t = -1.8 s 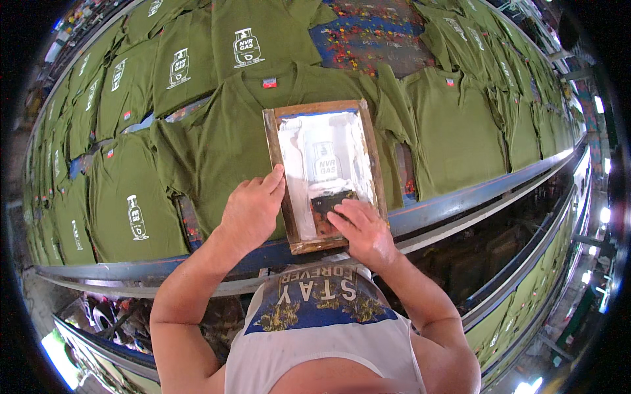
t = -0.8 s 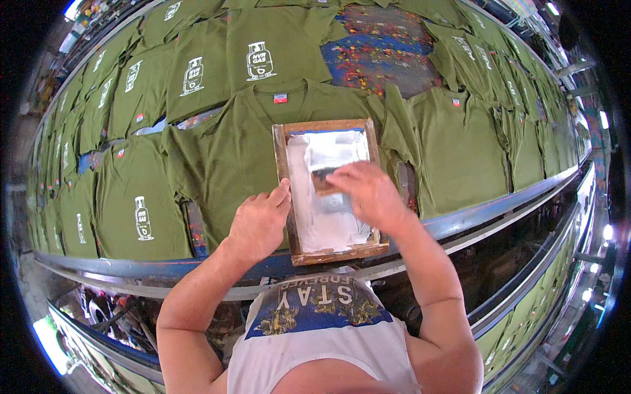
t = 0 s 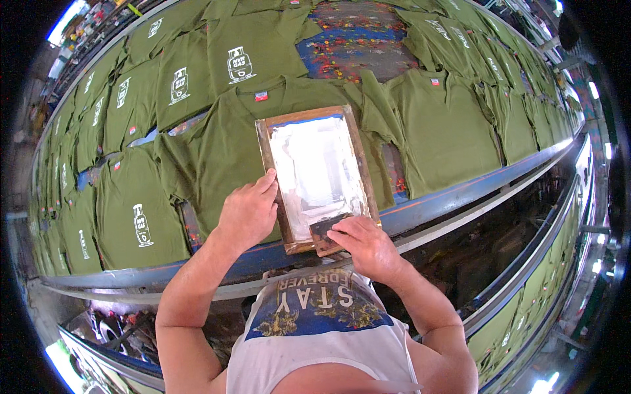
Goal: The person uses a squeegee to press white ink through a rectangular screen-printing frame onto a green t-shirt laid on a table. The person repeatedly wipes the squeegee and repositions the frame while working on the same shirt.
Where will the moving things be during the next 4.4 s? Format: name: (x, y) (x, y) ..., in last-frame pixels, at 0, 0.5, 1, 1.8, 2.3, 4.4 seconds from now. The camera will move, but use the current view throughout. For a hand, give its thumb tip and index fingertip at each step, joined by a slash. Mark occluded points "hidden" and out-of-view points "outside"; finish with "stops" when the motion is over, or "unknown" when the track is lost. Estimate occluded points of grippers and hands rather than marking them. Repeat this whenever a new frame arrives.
small wooden squeegee: (333, 234) (319, 161) (316, 141) (330, 215) (319, 152) (324, 211)
left hand: (271, 208)/(273, 184) (274, 208)/(274, 185) (275, 205)/(275, 189) (271, 195)/(267, 170) (272, 202)/(268, 175) (260, 193)/(262, 167)
right hand: (350, 246)/(333, 233) (335, 175)/(318, 162) (336, 151)/(316, 140) (348, 218)/(332, 209) (339, 160)/(319, 149) (346, 217)/(327, 214)

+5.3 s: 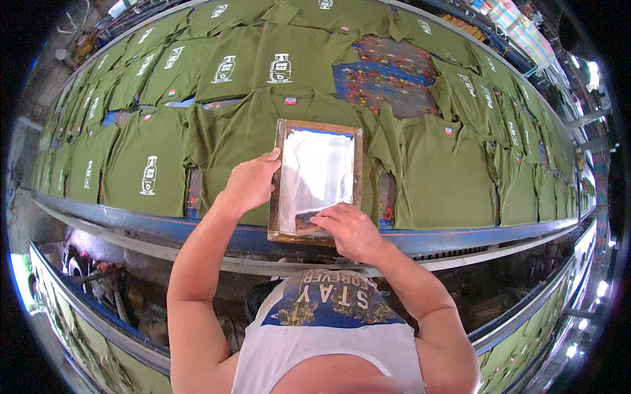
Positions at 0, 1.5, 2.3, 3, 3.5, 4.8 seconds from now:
wooden screen-printing frame: (315, 182) (319, 182) (317, 184) (318, 183) (388, 188) (456, 192)
small wooden squeegee: (315, 222) (323, 153) (315, 215) (325, 241) stops
left hand: (268, 186)/(274, 168) (281, 203)/(274, 183) (276, 202)/(270, 181) (277, 209)/(280, 196) (347, 212)/(348, 198) (432, 208)/(436, 204)
right hand: (334, 230)/(316, 220) (339, 161)/(325, 148) (329, 228)/(316, 214) (363, 218)/(372, 195) (421, 224)/(425, 202) (476, 218)/(477, 207)

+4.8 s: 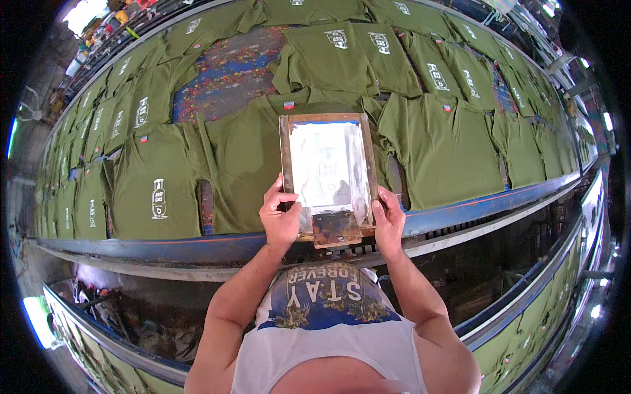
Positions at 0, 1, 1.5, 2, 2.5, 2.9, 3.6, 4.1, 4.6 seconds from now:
small wooden squeegee: (335, 229) (333, 228) (337, 237) (330, 169) (333, 153) (317, 146) (335, 175) (334, 181) (340, 207)
left hand: (295, 202)/(296, 197) (283, 190)/(282, 160) (284, 196)/(285, 163) (286, 201)/(288, 166) (286, 199)/(287, 167) (286, 200)/(287, 168) (283, 196)/(283, 167) (286, 193)/(284, 167) (287, 181)/(288, 166)
right hand: (374, 203)/(377, 189) (346, 247)/(334, 228) (349, 250)/(334, 231) (345, 176)/(327, 160) (350, 161)/(330, 145) (330, 147)/(310, 137) (351, 172)/(336, 164) (348, 186)/(333, 178) (353, 215)/(341, 205)

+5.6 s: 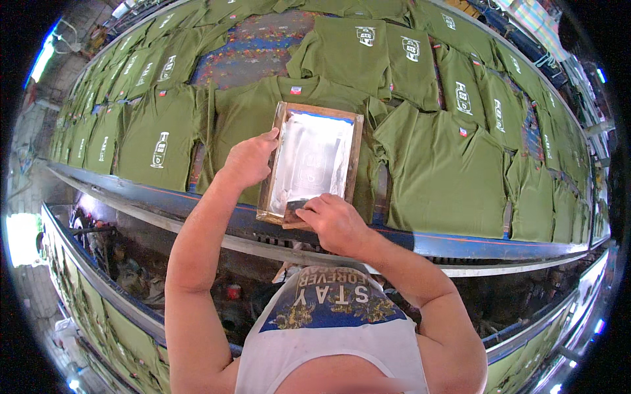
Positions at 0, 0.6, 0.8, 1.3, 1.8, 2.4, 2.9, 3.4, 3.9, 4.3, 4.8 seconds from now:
wooden screen-printing frame: (310, 165) (315, 167) (316, 167) (316, 166) (317, 165) (316, 167) (315, 167) (318, 167) (315, 167) (313, 168) (389, 175)
small wooden squeegee: (304, 215) (311, 164) (305, 209) (324, 131) (310, 209) (313, 175) (323, 139) (311, 179) (302, 218) (511, 256) (511, 256)
left hand: (261, 163)/(274, 146) (267, 158)/(274, 143) (270, 159)/(276, 146) (269, 156)/(277, 131) (271, 158)/(279, 139) (267, 163)/(273, 153) (271, 177)/(268, 151) (279, 183)/(270, 157) (277, 182)/(276, 161) (270, 190)/(275, 178) (341, 196)/(343, 182)
right hand: (316, 224)/(302, 212) (330, 174)/(314, 162) (324, 217)/(306, 204) (340, 137)/(326, 126) (326, 218)/(309, 207) (330, 187)/(314, 171) (342, 143)/(328, 132) (329, 192)/(312, 175) (310, 238)/(305, 217) (353, 206)/(361, 189) (418, 224)/(429, 201)

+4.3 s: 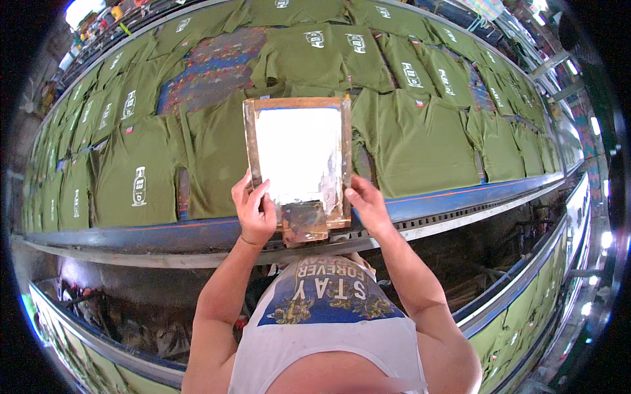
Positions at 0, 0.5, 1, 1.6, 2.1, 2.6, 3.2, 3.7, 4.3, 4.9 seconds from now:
wooden screen-printing frame: (299, 165) (369, 153) (460, 169) (441, 161) (437, 162) (439, 161) (441, 161) (444, 162) (444, 161) (436, 162)
small wooden squeegee: (305, 222) (305, 222) (305, 222) (305, 222) (305, 222) (305, 222) (456, 181) (461, 144) (449, 137) (454, 189)
left hand: (263, 196)/(267, 182) (333, 183)/(332, 167) (442, 186)/(448, 174) (421, 178)/(423, 171) (417, 178)/(419, 173) (419, 178)/(418, 165) (416, 163)/(415, 138) (420, 158)/(418, 146) (418, 157)/(415, 137) (411, 168)/(412, 139)
right hand: (344, 191)/(345, 175) (407, 189)/(408, 168) (481, 196)/(479, 187) (466, 182)/(464, 171) (463, 182)/(461, 171) (464, 183)/(464, 170) (466, 186)/(461, 176) (461, 146)/(463, 144) (453, 141)/(445, 132) (461, 195)/(455, 186)

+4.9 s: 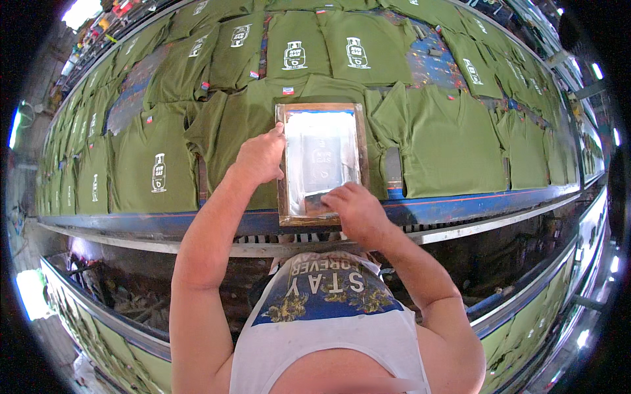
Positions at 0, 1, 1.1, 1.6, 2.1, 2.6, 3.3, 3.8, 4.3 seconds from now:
small wooden squeegee: (324, 204) (312, 137) (313, 139) (317, 121) (316, 197) (316, 119) (320, 168) (318, 160) (318, 171)
left hand: (277, 173)/(280, 137) (280, 181)/(282, 141) (280, 182)/(282, 141) (278, 180)/(280, 144) (274, 165)/(279, 146) (277, 178)/(278, 138) (273, 161)/(277, 145) (274, 166)/(279, 141) (280, 184)/(274, 154)
right hand: (340, 214)/(325, 201) (337, 153)/(323, 141) (337, 155)/(324, 144) (342, 135)/(327, 125) (340, 220)/(324, 206) (337, 126)/(324, 118) (342, 175)/(332, 168) (341, 178)/(327, 169) (345, 182)/(334, 173)

